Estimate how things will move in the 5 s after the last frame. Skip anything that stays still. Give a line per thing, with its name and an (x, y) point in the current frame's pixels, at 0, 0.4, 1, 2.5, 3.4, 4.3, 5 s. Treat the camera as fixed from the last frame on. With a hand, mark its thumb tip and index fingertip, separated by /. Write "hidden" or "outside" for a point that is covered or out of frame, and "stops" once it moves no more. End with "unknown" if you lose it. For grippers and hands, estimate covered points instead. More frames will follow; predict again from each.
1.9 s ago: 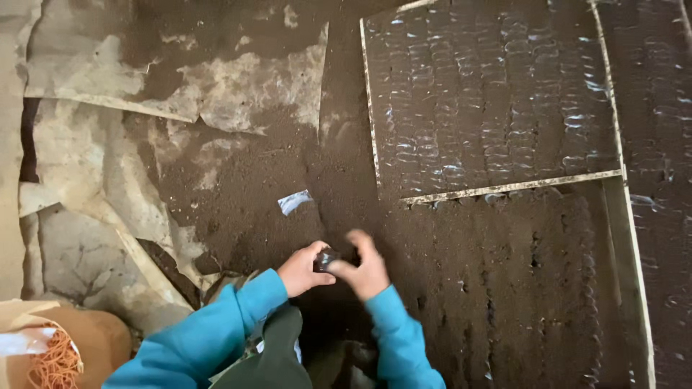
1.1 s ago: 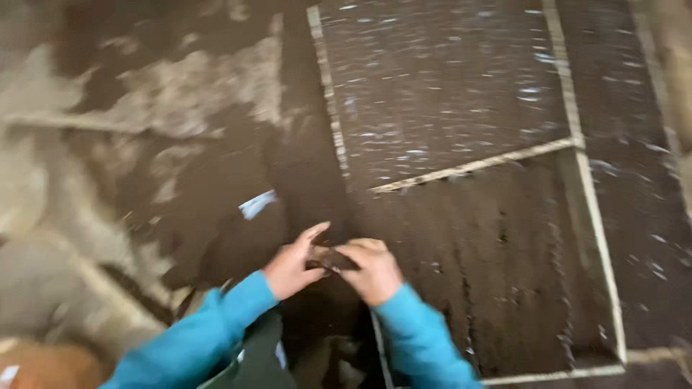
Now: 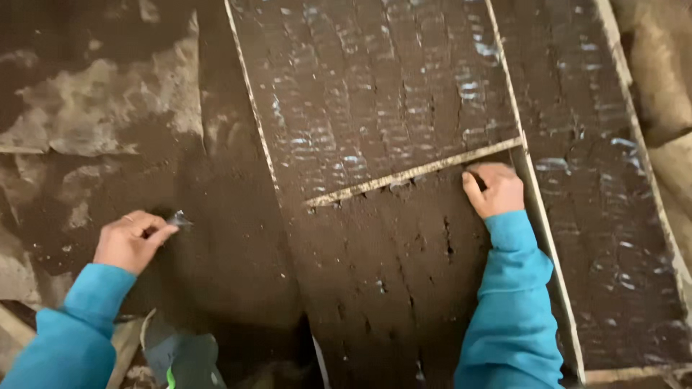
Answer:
small clear plastic soil bag: (177, 220) (165, 228) (196, 279) (209, 294) (209, 293) (482, 168) hidden
small clear plastic soil bag: hidden hidden hidden hidden hidden (269, 279) (204, 308)
left hand: (172, 233)/(168, 231) (145, 235)/(142, 236) (195, 272)/(199, 273) (218, 310)/(220, 281) (221, 303)/(224, 273) (214, 299)/(223, 265) (202, 316)/(191, 310)
right hand: (467, 178)/(472, 178) (462, 184)/(473, 179) (177, 200)/(206, 196) (207, 297)/(212, 288) (197, 304)/(192, 277) (461, 186)/(472, 184) (213, 310)/(217, 313)

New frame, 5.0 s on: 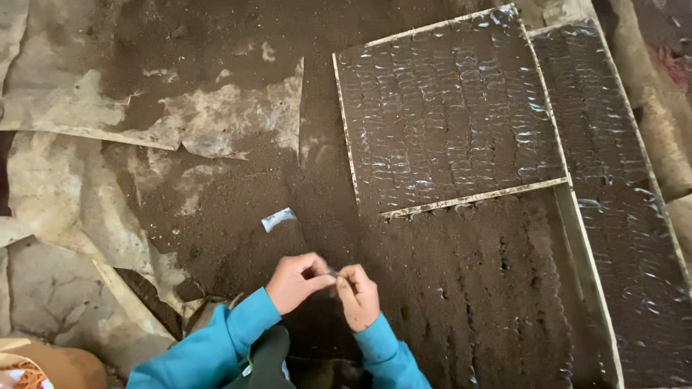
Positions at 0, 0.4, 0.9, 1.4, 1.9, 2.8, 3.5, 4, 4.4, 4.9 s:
small clear plastic soil bag: (332, 278) (313, 289) (313, 270) (321, 273) (317, 252) (324, 260) (311, 283) (455, 253) (536, 198) (534, 207)
left hand: (334, 283)/(325, 276) (317, 273)/(310, 279) (308, 265)/(311, 264) (321, 266)/(323, 268) (325, 261)/(329, 263) (323, 275)/(321, 271) (315, 297)/(312, 290) (310, 248)/(312, 230) (277, 223)/(278, 216) (278, 221)/(277, 217)
right hand: (339, 280)/(340, 284) (324, 285)/(324, 288) (299, 205)/(305, 207) (316, 211)/(316, 218) (332, 204)/(333, 205) (332, 277)/(330, 245) (315, 263)/(312, 258) (462, 256)/(461, 241) (545, 204)/(535, 190) (526, 199)/(529, 196)

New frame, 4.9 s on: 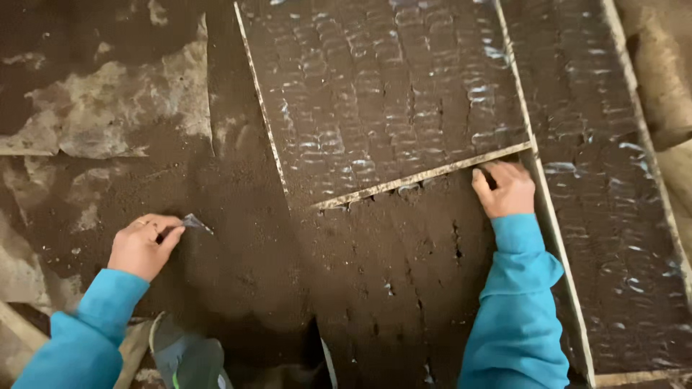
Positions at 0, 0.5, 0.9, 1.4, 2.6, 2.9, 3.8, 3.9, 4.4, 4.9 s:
small clear plastic soil bag: (191, 223) (190, 224) (189, 226) (170, 274) (224, 266) (226, 270) (225, 300) (229, 297) (510, 172) hidden
left hand: (179, 230)/(177, 225) (180, 235)/(178, 227) (174, 230)/(170, 229) (164, 269)/(169, 264) (231, 292)/(226, 293) (229, 287)/(223, 289) (242, 316)/(239, 307) (242, 316)/(245, 292) (231, 313)/(240, 270) (179, 223)/(169, 233)
right hand: (476, 171)/(483, 166) (463, 176)/(480, 174) (464, 188)/(480, 180) (281, 209)/(272, 184) (232, 214)/(235, 216) (231, 278)/(229, 251) (231, 291)/(222, 284) (228, 314)/(224, 281) (499, 184)/(496, 167) (463, 184)/(467, 164)

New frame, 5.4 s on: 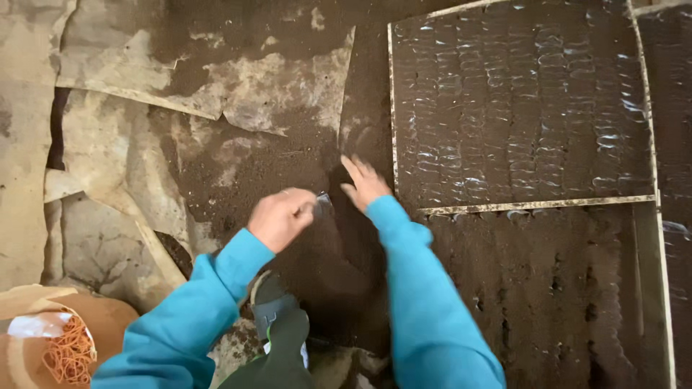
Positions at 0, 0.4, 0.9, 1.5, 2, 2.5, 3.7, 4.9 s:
small clear plastic soil bag: (322, 213) (342, 230) (338, 236) (341, 233) (342, 233) (336, 271) (339, 260) (614, 211)
left hand: (311, 209)/(313, 205) (352, 243)/(349, 243) (348, 254)/(346, 251) (347, 255)/(344, 254) (346, 248)/(343, 246) (349, 295)/(340, 266) (339, 270)/(346, 238) (369, 279)/(373, 243)
right hand: (346, 187)/(343, 166) (367, 179)/(364, 186) (352, 195)/(351, 200) (358, 193)/(346, 195) (358, 202)/(355, 199) (359, 272)/(365, 238) (336, 271)/(340, 244) (614, 215)/(604, 203)

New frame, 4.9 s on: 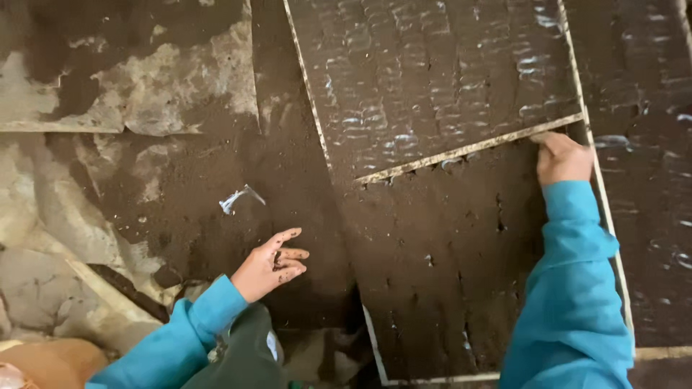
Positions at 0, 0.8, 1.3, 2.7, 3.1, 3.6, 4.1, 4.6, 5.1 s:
small clear plastic soil bag: (544, 143) hidden hidden hidden (395, 256) (368, 246) (362, 258) (350, 276) (292, 266)
left hand: (297, 272)/(300, 233) (289, 301)/(291, 259) (300, 293)/(302, 258) (373, 275)/(381, 255) (412, 262)/(417, 243) (382, 257)/(383, 246) (377, 269)/(378, 252) (350, 287)/(360, 246) (299, 273)/(297, 265)
right hand: (544, 147)/(533, 137) (605, 329)/(610, 312) (575, 305)/(578, 288) (552, 142)/(559, 149) (479, 216)/(479, 204) (541, 150)/(537, 163) (543, 176)/(546, 151) (360, 284)/(360, 265) (286, 273)/(293, 257)

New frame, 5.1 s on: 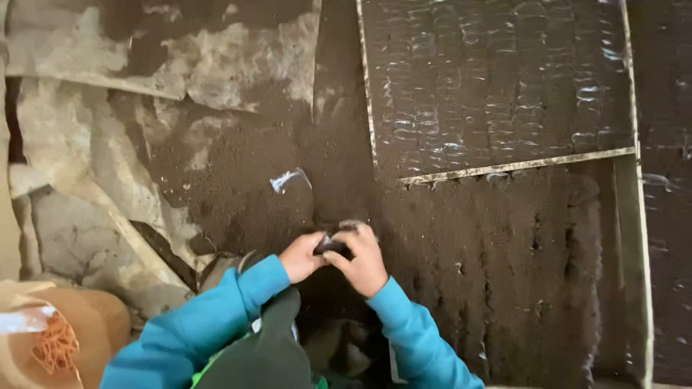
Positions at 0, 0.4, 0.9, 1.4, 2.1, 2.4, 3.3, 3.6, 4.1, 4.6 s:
small clear plastic soil bag: (331, 245) (322, 242) (437, 234) (581, 168) hidden hidden hidden hidden hidden hidden
small clear plastic soil bag: hidden hidden hidden hidden (287, 178) (286, 175) (280, 178) (278, 178) (317, 208) (328, 219)
left hand: (335, 254)/(333, 246) (334, 254)/(325, 255) (339, 260)/(343, 211) (341, 239)/(347, 226) (284, 190)/(279, 168) (279, 193)/(272, 169) (260, 183)/(257, 181) (260, 180)/(253, 182) (327, 215)/(325, 217) (326, 230)/(324, 224)
right hand: (328, 250)/(336, 236) (334, 224)/(328, 219) (443, 240)/(443, 225) (579, 180)/(574, 163) (431, 218)/(429, 207) (359, 227)/(354, 220) (320, 226)/(315, 220) (317, 147)/(311, 122) (328, 144)/(320, 154) (343, 176)/(335, 174)

